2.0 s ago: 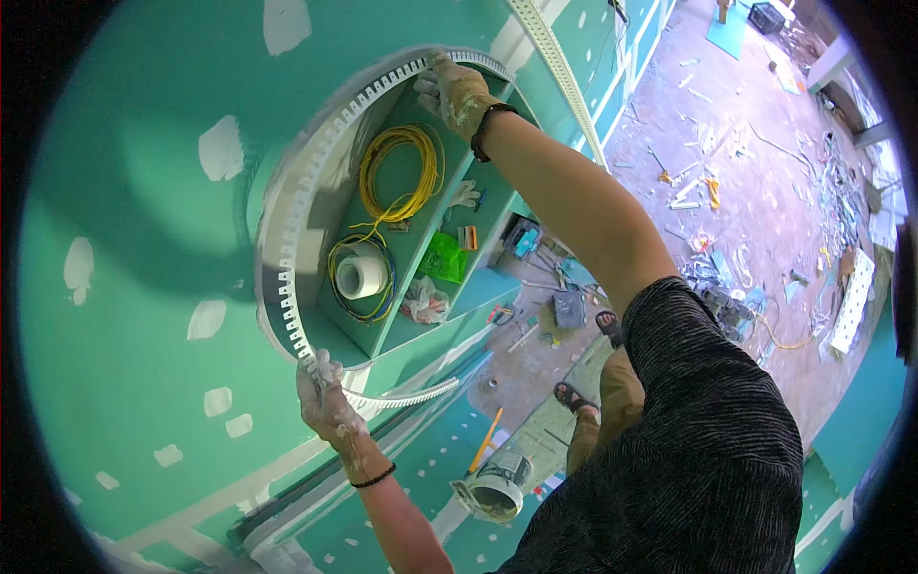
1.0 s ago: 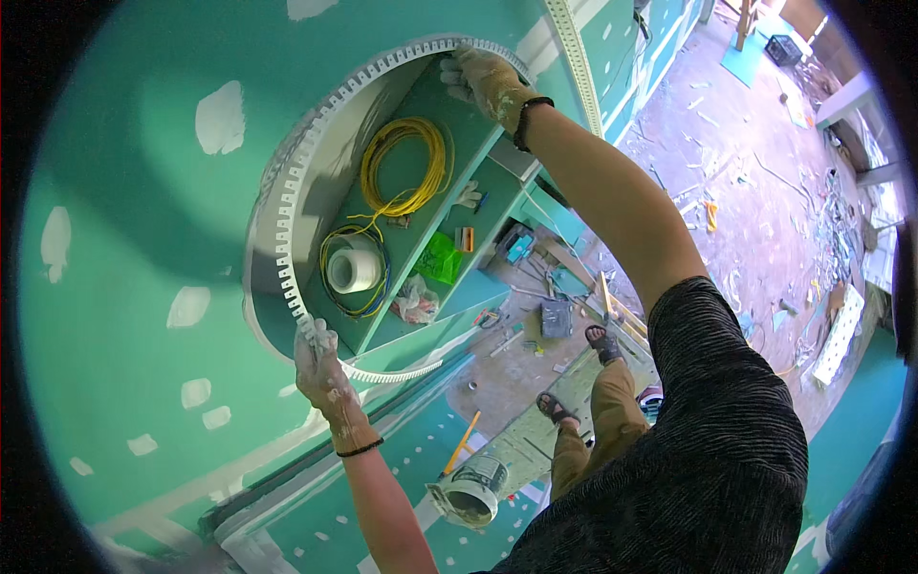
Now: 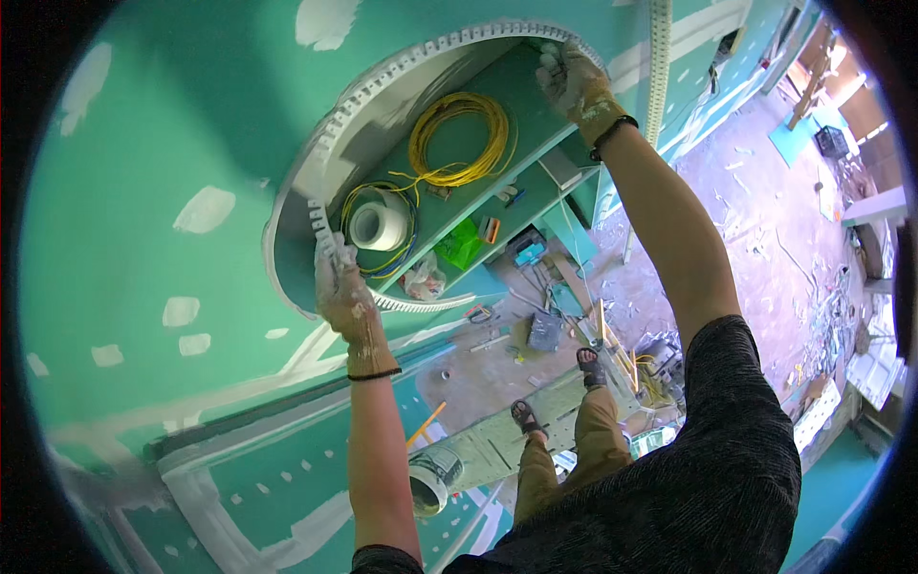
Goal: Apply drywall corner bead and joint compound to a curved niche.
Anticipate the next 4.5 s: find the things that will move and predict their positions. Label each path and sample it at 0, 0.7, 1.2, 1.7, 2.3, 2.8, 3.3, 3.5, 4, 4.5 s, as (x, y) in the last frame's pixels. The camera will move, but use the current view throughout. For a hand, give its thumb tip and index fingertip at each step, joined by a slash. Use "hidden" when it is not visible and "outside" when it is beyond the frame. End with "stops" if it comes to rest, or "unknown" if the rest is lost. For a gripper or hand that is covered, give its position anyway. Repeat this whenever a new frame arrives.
white notched flexible corner bead strip: (359, 95) (323, 127) (325, 135) (321, 160) (324, 162) (310, 176) (307, 182) (307, 185) (300, 198) (298, 205)
left hand: (343, 256)/(325, 240) (320, 251)/(305, 232) (335, 247)/(323, 235) (384, 339)/(390, 321) (373, 343)/(362, 335) (355, 325)/(343, 319) (355, 311)/(343, 305) (355, 302)/(343, 299) (385, 343)/(382, 325) (364, 326)/(356, 311)
right hand: (556, 50)/(548, 50) (408, 101)/(393, 102) (355, 123)/(339, 123) (360, 126)/(355, 108) (363, 103)/(363, 99) (325, 180)/(323, 166) (332, 182)/(330, 161) (333, 184)/(329, 151) (322, 157)/(324, 144) (321, 152)/(323, 145)

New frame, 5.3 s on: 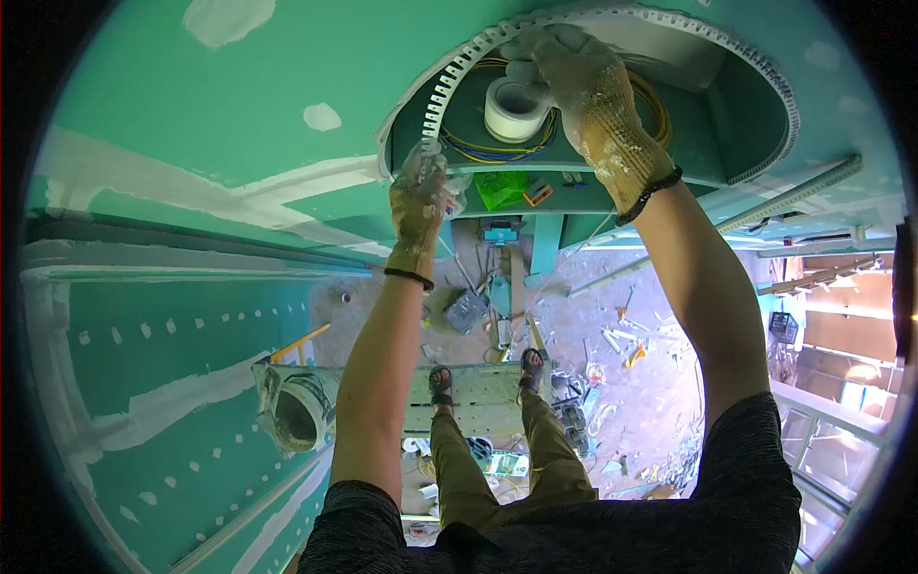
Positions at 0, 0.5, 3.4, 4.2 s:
white notched flexible corner bead strip: (528, 20) (488, 37) (379, 127) (382, 124)
left hand: (442, 162)/(438, 147) (438, 215)/(443, 209) (399, 184)/(383, 182) (395, 175)/(380, 182)
right hand: (531, 47)/(520, 40) (524, 68)/(510, 47) (428, 110)/(416, 94) (416, 106)/(418, 104)

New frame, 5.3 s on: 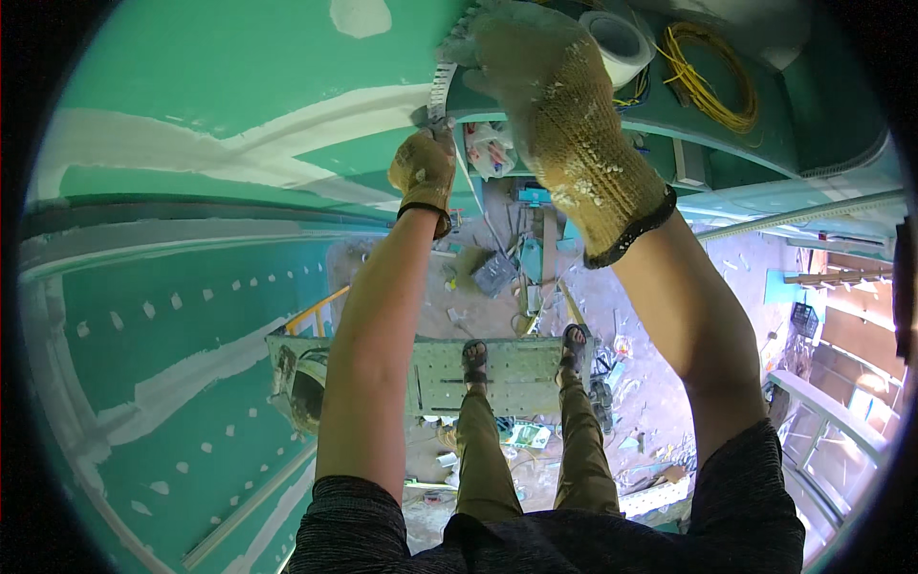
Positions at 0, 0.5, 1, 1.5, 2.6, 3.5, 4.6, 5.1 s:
white notched flexible corner bead strip: (453, 36) outside hidden hidden hidden hidden hidden hidden
left hand: (446, 129)/(431, 146) (373, 129)/(358, 90) unknown
right hand: (474, 54)/(477, 48) (527, 22)/(514, 18) outside outside (807, 29)/(789, 10) unknown

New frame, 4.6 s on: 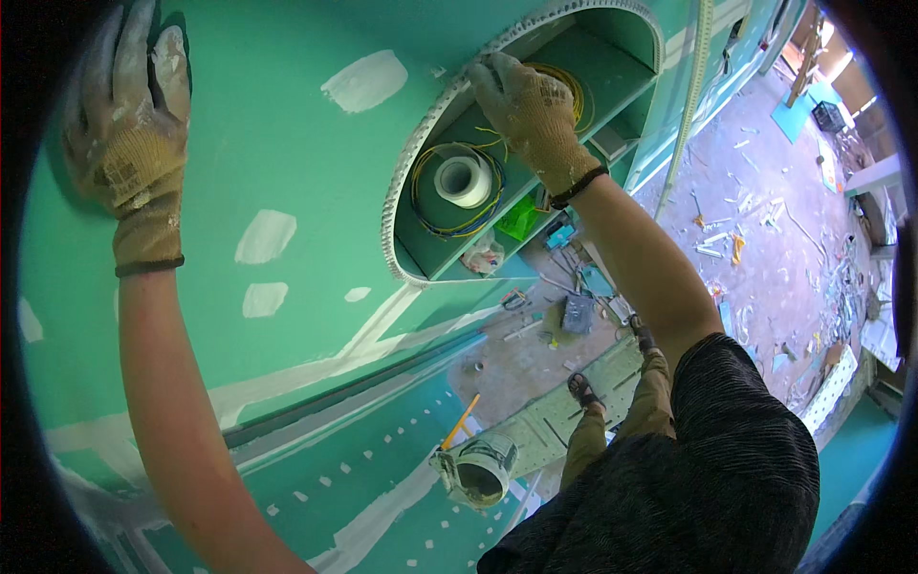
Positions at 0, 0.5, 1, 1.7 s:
right hand: (484, 84)/(488, 69) (483, 83)/(492, 70) (481, 90)/(488, 72) (483, 66)/(482, 65)

